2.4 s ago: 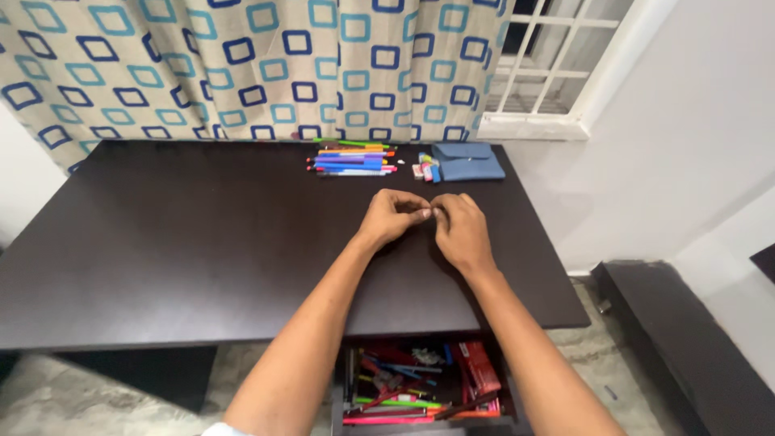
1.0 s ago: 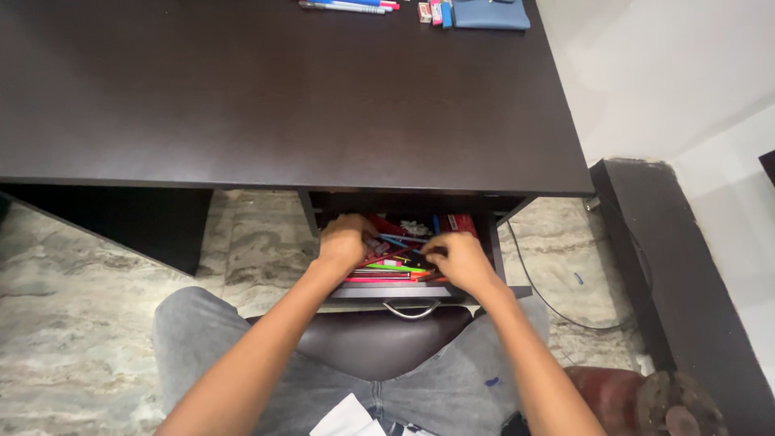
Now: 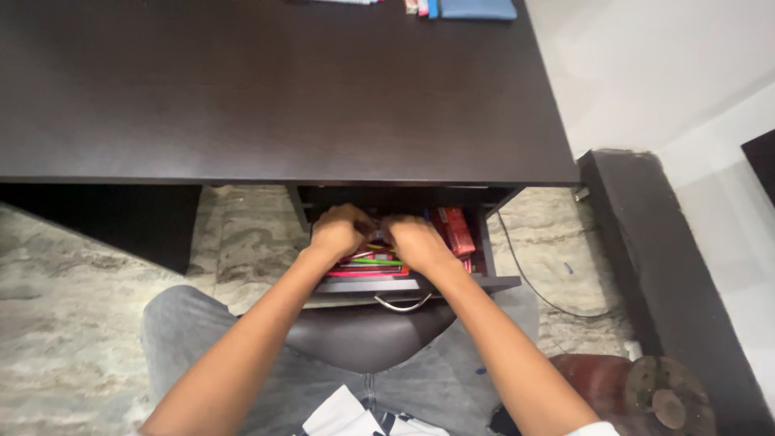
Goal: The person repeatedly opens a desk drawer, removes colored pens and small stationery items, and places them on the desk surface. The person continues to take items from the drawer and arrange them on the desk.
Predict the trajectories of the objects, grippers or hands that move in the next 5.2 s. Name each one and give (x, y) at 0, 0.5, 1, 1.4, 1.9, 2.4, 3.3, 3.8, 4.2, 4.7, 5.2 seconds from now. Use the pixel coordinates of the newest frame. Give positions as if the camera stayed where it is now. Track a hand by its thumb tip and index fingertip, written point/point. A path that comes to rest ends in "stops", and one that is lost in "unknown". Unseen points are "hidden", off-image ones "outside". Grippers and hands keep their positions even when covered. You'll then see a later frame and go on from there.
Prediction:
pink eraser in blue-white sleeve: hidden (406, 235) (419, 114) (441, 49) (450, 12) (451, 3) stops
left hand: (371, 236)/(373, 225) (397, 239)/(393, 231) (412, 119)/(406, 111) (400, 61)/(399, 55) (403, 26)/(405, 25) (408, 24)/(410, 17) (415, 156)/(415, 151) (362, 237)/(366, 226) (358, 250)/(350, 234) (353, 234)/(354, 230) (376, 236)/(377, 225)
right hand: (391, 236)/(387, 232) (412, 237)/(411, 227) (431, 118)/(431, 102) (447, 53)/(450, 39) (453, 14)/(459, 11) (460, 8)/(463, 5) (420, 157)/(419, 150) (421, 260)/(419, 257) (385, 246)/(382, 241) (378, 247)/(378, 238) (394, 236)/(390, 229)

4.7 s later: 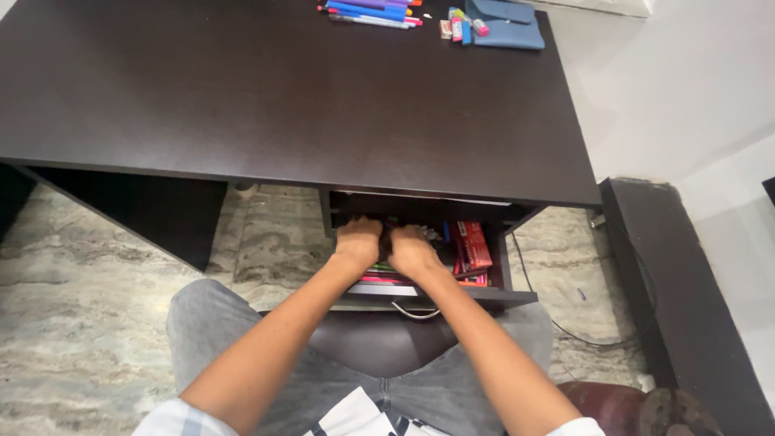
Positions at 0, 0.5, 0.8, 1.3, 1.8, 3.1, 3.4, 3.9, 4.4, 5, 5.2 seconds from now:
pink eraser in blue-white sleeve: hidden (404, 243) (435, 237) (456, 124) (477, 60) (477, 28) stops
left hand: (373, 239)/(374, 236) (397, 242)/(399, 231) (430, 236)/(433, 227) (444, 130)/(432, 119) (441, 73)/(439, 70) (459, 57)/(455, 50) (465, 96)/(465, 90) (440, 224)/(434, 216) (390, 248)/(391, 238) (379, 242)/(380, 239) (383, 248)/(382, 235)
right hand: (396, 253)/(397, 245) (415, 242)/(411, 236) (441, 244)/(442, 234) (462, 132)/(465, 103) (482, 64)/(488, 39) (471, 49)/(469, 39) (475, 89)/(476, 76) (450, 228)/(450, 218) (435, 263)/(431, 254) (400, 243)/(398, 239) (407, 239)/(405, 236)

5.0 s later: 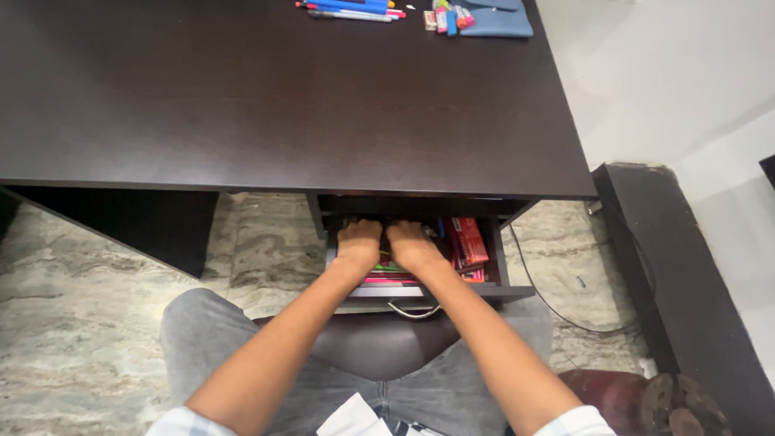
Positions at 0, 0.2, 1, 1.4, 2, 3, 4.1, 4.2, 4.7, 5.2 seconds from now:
orange eraser in white sleeve: hidden hidden (444, 188) (453, 88) (474, 13) (464, 3) stops
left hand: (373, 240)/(374, 237) (377, 246)/(375, 233) (440, 180)/(442, 173) (422, 105)/(418, 94) (425, 39)/(426, 32) (440, 37)/(439, 29) (394, 255)/(397, 246) (381, 250)/(384, 241) (376, 249)/(381, 247) (384, 260)/(386, 248)
right hand: (395, 241)/(393, 237) (402, 236)/(399, 234) (451, 197)/(451, 170) (457, 96)/(458, 71) (470, 22)/(483, 2) (453, 21)/(455, 12) (429, 271)/(426, 259) (430, 268)/(427, 257) (405, 259)/(398, 256) (401, 264)/(399, 255)

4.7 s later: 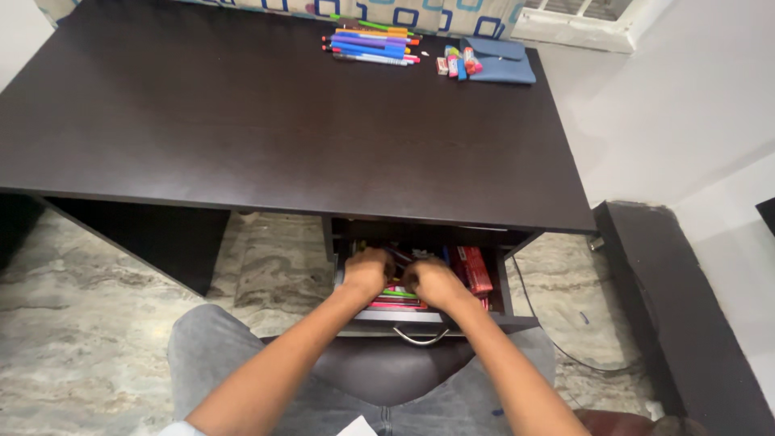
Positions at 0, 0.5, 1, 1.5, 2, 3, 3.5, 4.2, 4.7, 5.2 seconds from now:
pink eraser in white sleeve: hidden hidden hidden (430, 263) (459, 178) (489, 59) (480, 56) stops
left hand: (385, 275)/(390, 273) (393, 285)/(395, 274) (401, 281)/(400, 271) (422, 266)/(424, 261) (453, 183)/(453, 172) (443, 83)/(441, 80) (443, 76)/(441, 73) (452, 94)/(455, 83) (437, 143)/(441, 137) (431, 253)/(431, 253)
right hand: (413, 284)/(407, 281) (410, 289)/(408, 281) (417, 281)/(415, 275) (435, 271)/(438, 263) (464, 184)/(463, 173) (488, 67)/(497, 64) (482, 58)/(486, 59) (461, 80)/(463, 81) (444, 134)/(449, 137) (440, 258)/(441, 253)

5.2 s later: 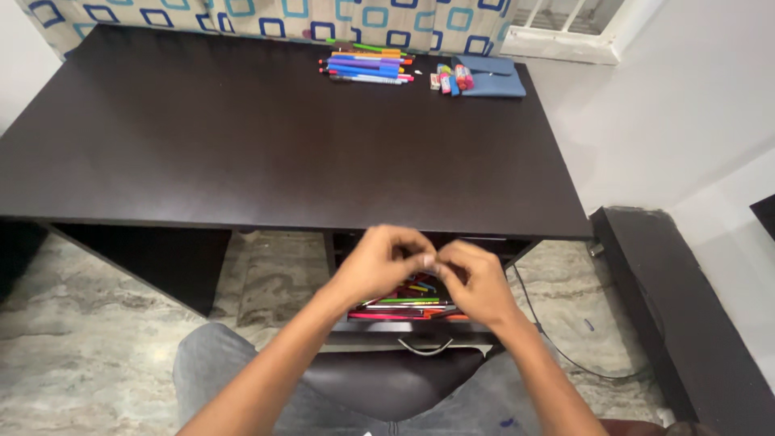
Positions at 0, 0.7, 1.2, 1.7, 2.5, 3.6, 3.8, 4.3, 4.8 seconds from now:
green eraser in sleeve: hidden hidden hidden hidden hidden (420, 221) (424, 178) (452, 113) (449, 73)
left hand: (427, 262)/(428, 262) (387, 289)/(383, 278) (385, 282)/(390, 269) (393, 279)/(399, 274) (389, 286)/(402, 266) (413, 209)/(406, 226) (420, 167)/(411, 180) (423, 123)/(420, 121) (430, 104)/(425, 103)
right hand: (437, 266)/(438, 261) (418, 264)/(418, 256) (416, 290)/(398, 280) (452, 281)/(447, 276) (417, 282)/(410, 278) (432, 239)/(414, 209) (429, 193)/(418, 161) (453, 123)/(457, 95) (455, 81)/(456, 71)

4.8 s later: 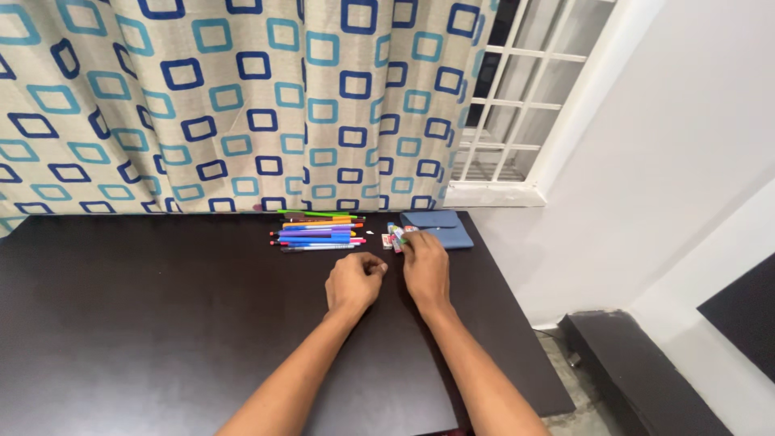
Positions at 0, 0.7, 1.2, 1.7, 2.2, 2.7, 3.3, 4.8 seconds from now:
left hand: (384, 267)/(380, 264) (385, 265)/(384, 259) (385, 372)/(388, 370) outside outside outside outside outside
right hand: (406, 244)/(406, 235) (395, 268)/(400, 269) (390, 387)/(398, 383) outside outside outside outside outside

